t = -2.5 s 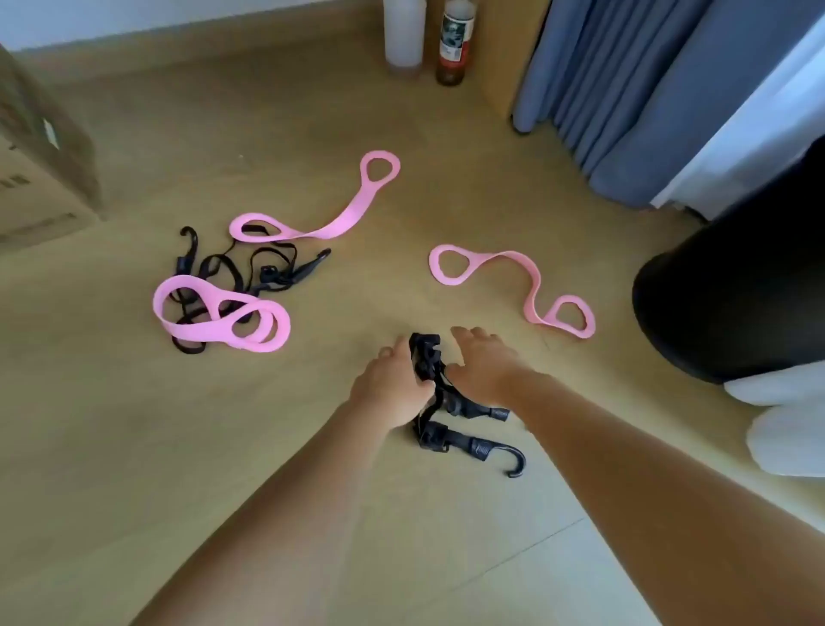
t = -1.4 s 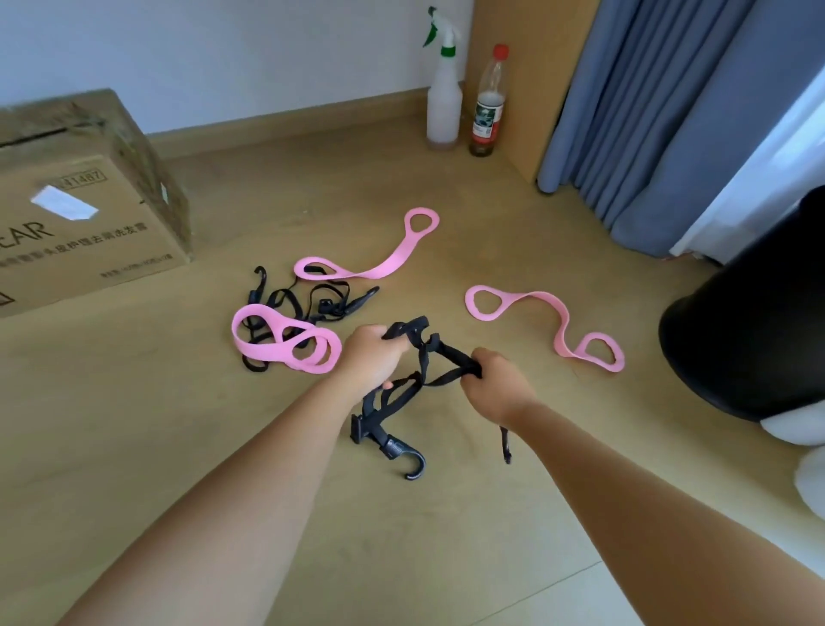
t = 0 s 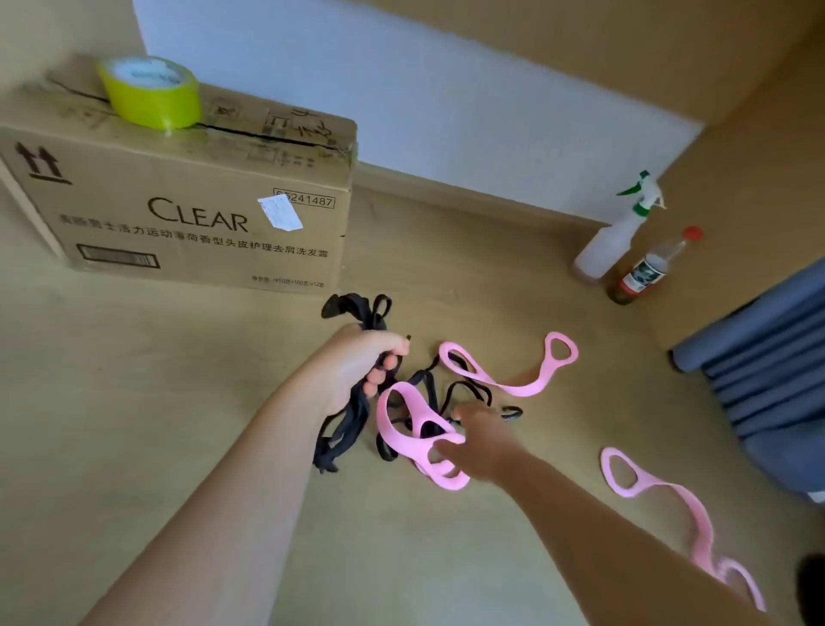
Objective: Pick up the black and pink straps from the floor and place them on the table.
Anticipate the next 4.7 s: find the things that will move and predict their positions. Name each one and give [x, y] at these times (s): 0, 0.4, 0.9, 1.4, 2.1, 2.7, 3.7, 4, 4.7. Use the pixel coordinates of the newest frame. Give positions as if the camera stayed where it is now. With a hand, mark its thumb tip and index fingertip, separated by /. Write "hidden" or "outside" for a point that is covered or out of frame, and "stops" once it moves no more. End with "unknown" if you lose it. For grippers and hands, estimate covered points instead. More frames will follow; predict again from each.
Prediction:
black hooked strap: [351, 381] [348, 441] [361, 439] [384, 455] [431, 412] outside hidden hidden outside
black hooked strap: [445, 394] [445, 394] [426, 396] [431, 401] [464, 421] hidden hidden hidden outside
pink double-loop strap: [419, 439] [412, 435] [472, 419] [473, 441] [531, 389] hidden hidden hidden hidden
left hand: [404, 349]/[403, 350] [403, 397]/[409, 400] [395, 407]/[392, 419] [441, 437]/[421, 424] [491, 362]/[489, 384] unknown
right hand: [441, 437]/[455, 418] [420, 440]/[435, 413] [491, 418]/[491, 429] [503, 454]/[512, 464] [573, 370]/[570, 379] unknown

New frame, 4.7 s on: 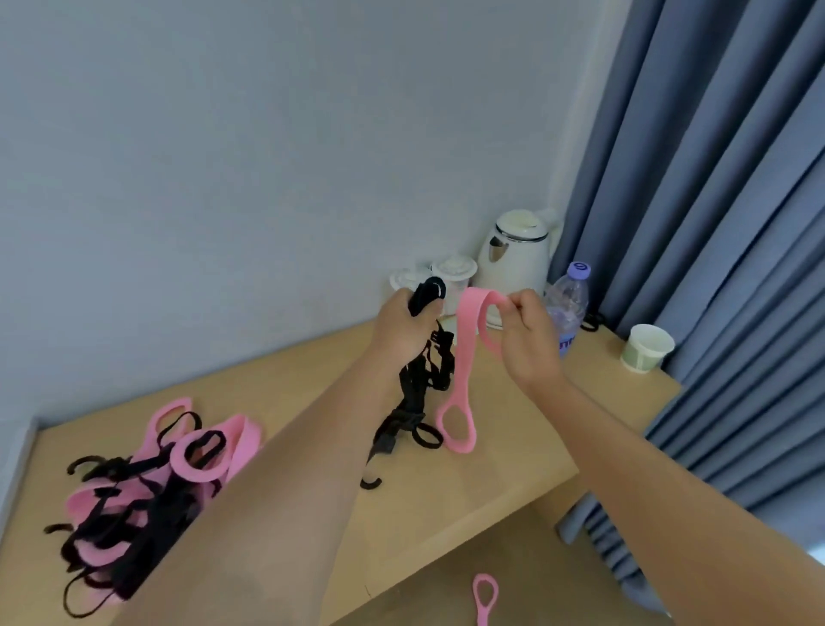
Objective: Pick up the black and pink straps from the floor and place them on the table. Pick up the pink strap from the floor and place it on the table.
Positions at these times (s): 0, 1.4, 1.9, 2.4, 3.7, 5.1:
black hooked strap: [419, 374] [401, 406] stops
pink double-loop strap: [467, 355] [203, 413] outside [8, 611] outside hidden
black hooked strap: [161, 503] [161, 503] [161, 503] [158, 486] [177, 437] [256, 486]
black hooked strap: [103, 529] [103, 529] [103, 529] [116, 516] [142, 456] hidden
bunch of pink straps: [181, 471] [181, 471] [181, 471] [239, 479] [229, 494] [265, 522]
left hand: [436, 298]/[428, 311] [174, 333]/[192, 348] outside outside/[0, 542] [74, 514]/[58, 479] [512, 623]/[499, 580]
right hand: [504, 296]/[501, 312] [251, 416]/[245, 433] [32, 615]/outside [89, 604]/[93, 552] [142, 495]/[129, 457] outside/[523, 588]

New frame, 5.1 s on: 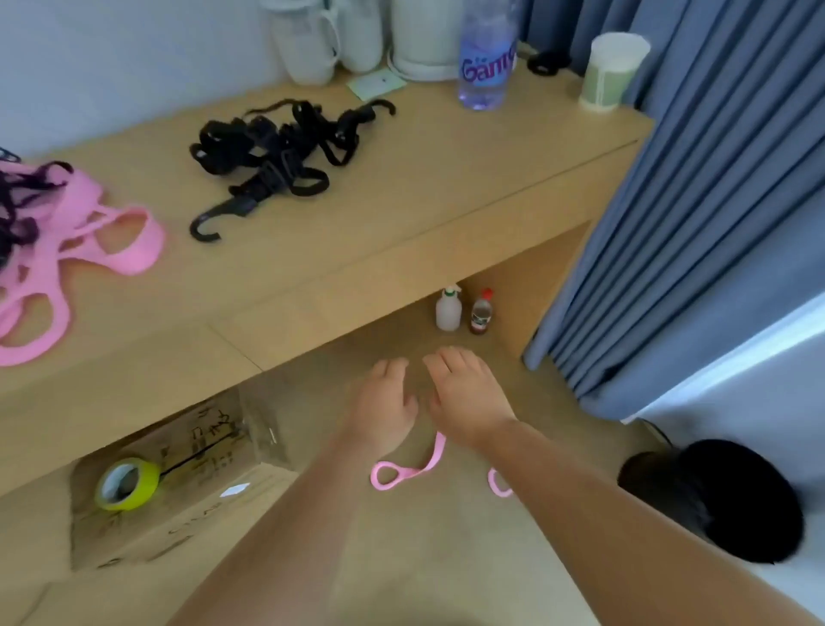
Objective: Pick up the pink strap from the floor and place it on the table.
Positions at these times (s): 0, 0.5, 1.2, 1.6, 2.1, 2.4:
pink double-loop strap: [419, 470] [419, 470] [434, 464] [457, 474] [462, 468] [448, 468]
pink double-loop strap: [498, 484] [498, 484] [522, 498] [531, 497] [499, 500] [449, 507]
left hand: [409, 384]/[403, 351] [441, 474]/[436, 454] [453, 466]/[438, 447] [471, 462]/[467, 458] [474, 458]/[473, 456] [447, 457]/[451, 451]
right hand: [433, 387]/[424, 353] [478, 480]/[476, 456] [504, 479]/[506, 463] [534, 483]/[544, 466] [510, 470]/[510, 470] [469, 464]/[469, 460]

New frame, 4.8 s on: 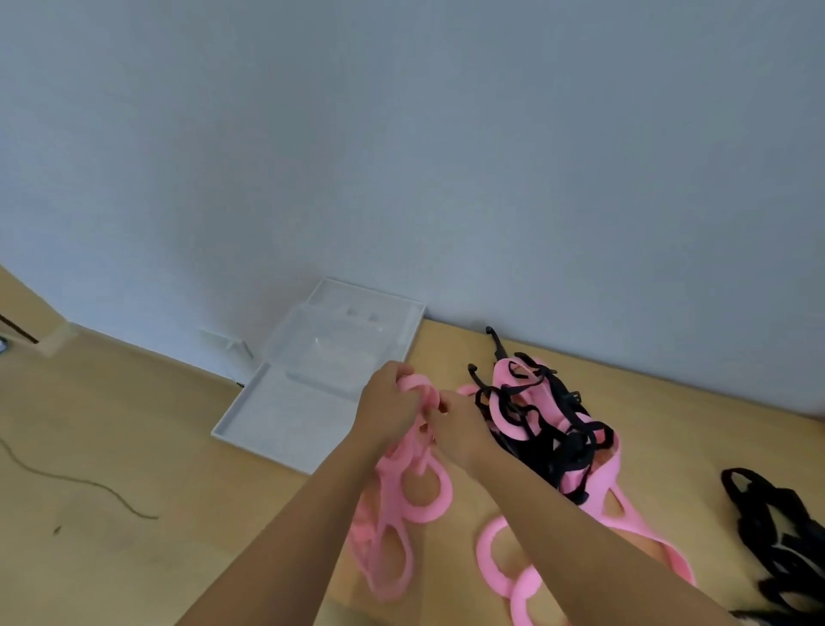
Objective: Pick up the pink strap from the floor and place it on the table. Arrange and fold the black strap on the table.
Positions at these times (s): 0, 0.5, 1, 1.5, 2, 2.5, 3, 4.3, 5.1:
pink double-loop strap: [400, 445] [391, 429] [370, 450] stops
pink double-loop strap: [410, 439] [422, 412] [396, 418] stops
black hooked strap: [554, 432] [554, 432] [537, 423] [549, 417] [631, 344] [709, 324] [727, 330] outside outside
black hooked strap: [518, 426] [518, 426] [527, 448] [542, 459] [568, 460] stops
bunch of pink straps: [574, 497] [574, 497] [551, 513] [562, 515] [568, 492] [604, 474] [601, 481] [537, 476] [537, 476]
left hand: [422, 388]/[418, 370] [424, 398]/[420, 373] [512, 424]/[516, 401] [521, 414]/[526, 399] [556, 402]/[521, 370] [638, 390]/[663, 349] [729, 371]/[655, 325] outside/[823, 471] [737, 497]/[720, 455]
right hand: [430, 410]/[427, 426] [435, 415]/[433, 424] [549, 417]/[552, 405] [577, 420]/[559, 392] [643, 320]/[650, 305] [741, 295]/[745, 278] [755, 295]/[769, 274] outside outside/[811, 471]

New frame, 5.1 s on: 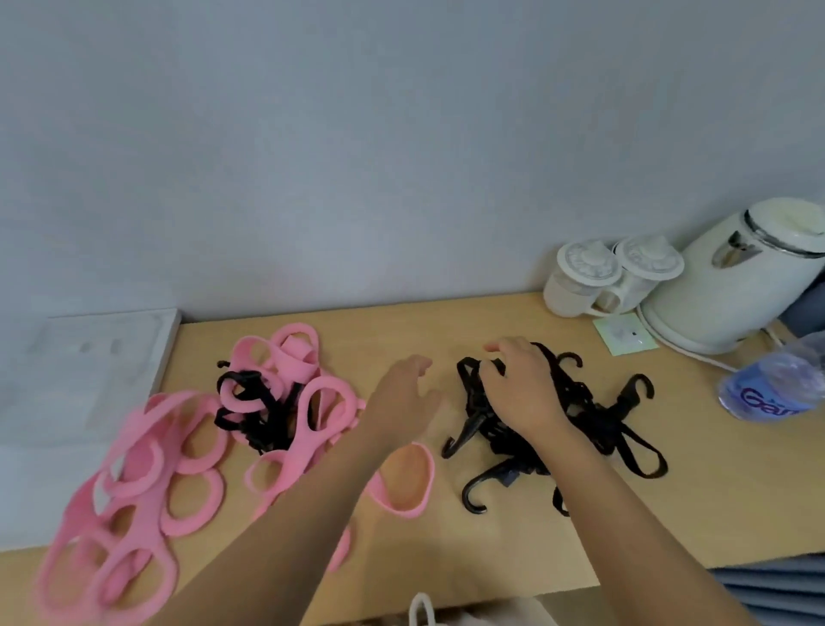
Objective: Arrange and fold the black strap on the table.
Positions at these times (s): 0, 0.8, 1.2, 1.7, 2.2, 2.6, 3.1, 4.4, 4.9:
black hooked strap: [535, 407] [553, 408] stops
black hooked strap: [260, 410] [228, 403] [229, 412] [190, 378] [237, 305] [289, 305] [326, 253] [506, 397] [521, 401]
left hand: [435, 384]/[428, 353] [265, 394]/[233, 393] [219, 401]/[226, 396] [160, 344]/[164, 322] [205, 243]/[218, 213] [235, 311]/[216, 283] [333, 314]/[277, 221] [492, 418]/[485, 382] [401, 442]/[368, 377]
right hand: [486, 355]/[483, 339] [264, 434]/[257, 421] [277, 416]/[253, 400] [281, 357]/[302, 354] [237, 357]/[239, 348] [288, 275]/[282, 259] [299, 196]/[279, 174] [529, 397]/[541, 381] [388, 415]/[392, 371]

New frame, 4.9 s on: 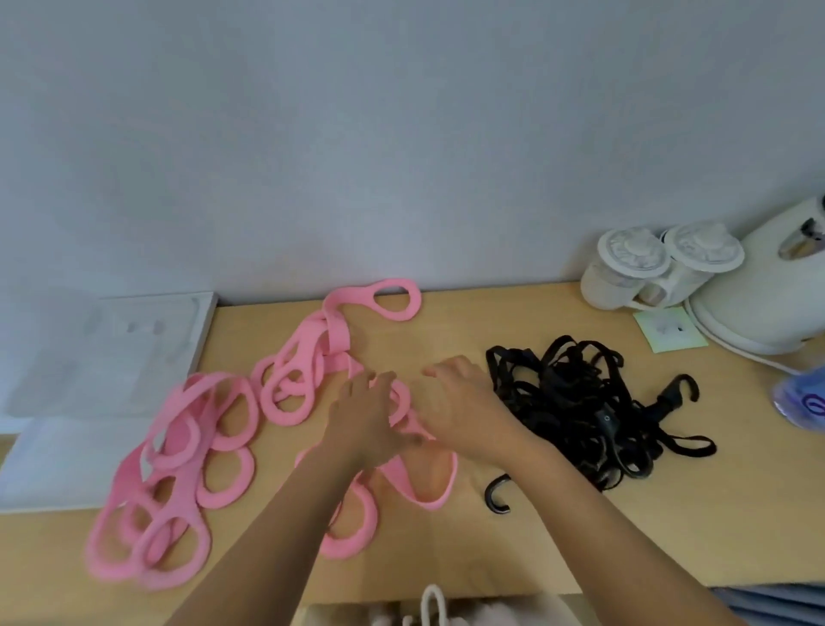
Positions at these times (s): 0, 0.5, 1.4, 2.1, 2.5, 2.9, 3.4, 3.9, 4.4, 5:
black hooked strap: [554, 400] [554, 400] [554, 400] [554, 400] [554, 400] [554, 400] [554, 400] [533, 405] [519, 351] [502, 275]
bunch of pink straps: [351, 400] [346, 423] [275, 356] [277, 376] [258, 378] [259, 384] [256, 392] stops
left hand: [427, 433]/[396, 366] [363, 488]/[348, 398] [233, 355]/[218, 342] [232, 404]/[170, 387] [229, 398]/[190, 380] [204, 408]/[182, 372] [380, 377]/[391, 342] [507, 406]/[498, 390] [545, 320]/[549, 321] [578, 344]/[566, 305]
right hand: [414, 406]/[419, 361] [363, 460]/[353, 410] [278, 360]/[261, 333] [316, 340]/[307, 340] [200, 365]/[177, 368] [212, 409]/[214, 402] [404, 357]/[407, 343] [535, 395]/[533, 379] [526, 333]/[534, 354] [500, 177]/[488, 195]

